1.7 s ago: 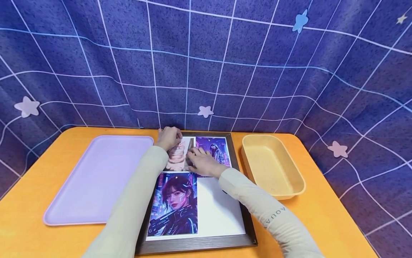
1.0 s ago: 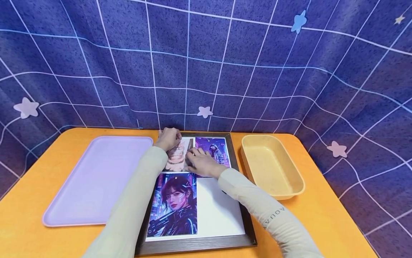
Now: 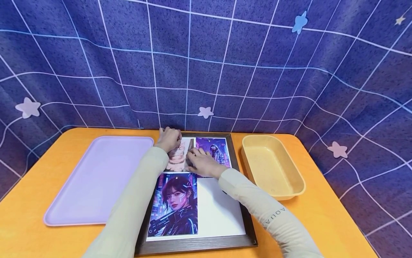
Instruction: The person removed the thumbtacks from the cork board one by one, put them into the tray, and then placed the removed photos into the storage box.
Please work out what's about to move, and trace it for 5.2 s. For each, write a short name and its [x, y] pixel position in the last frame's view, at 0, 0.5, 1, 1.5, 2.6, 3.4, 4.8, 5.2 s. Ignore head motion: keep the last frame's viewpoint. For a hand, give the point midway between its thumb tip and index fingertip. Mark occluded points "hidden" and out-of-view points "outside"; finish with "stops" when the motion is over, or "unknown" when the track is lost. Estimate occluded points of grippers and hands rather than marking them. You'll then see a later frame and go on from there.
small dark thumbtack: hidden hidden hidden hidden hidden [175, 138] [139, 148] [137, 152]
left hand: [175, 140] [175, 140] [175, 140] [176, 140] [175, 140] [171, 138] [134, 148] [132, 152]

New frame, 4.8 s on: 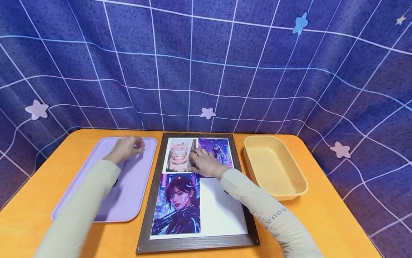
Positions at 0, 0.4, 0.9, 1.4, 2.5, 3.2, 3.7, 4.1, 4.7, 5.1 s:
left hand: [138, 148] [136, 153] [135, 153] [139, 147] [167, 143] [171, 143] stops

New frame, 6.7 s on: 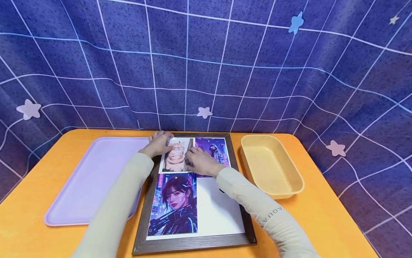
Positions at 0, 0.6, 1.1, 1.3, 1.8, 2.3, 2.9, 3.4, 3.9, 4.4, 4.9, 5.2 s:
right hand: [181, 163] [186, 154] [195, 147] [203, 145] [228, 146] [249, 146] [273, 147] [283, 152] [285, 156] stops

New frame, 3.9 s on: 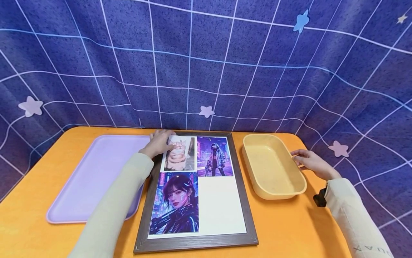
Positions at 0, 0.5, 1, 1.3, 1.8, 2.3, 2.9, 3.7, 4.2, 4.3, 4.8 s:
pink cat photo: [180, 153] [179, 153] [179, 153] [180, 152] [180, 150] [180, 147] [182, 140] [197, 143] [213, 149] [216, 149] [232, 145]
left hand: [171, 140] [171, 140] [170, 138] [170, 136] [171, 133] [170, 129] [169, 121] [184, 123] [200, 128] [203, 129] [218, 125]

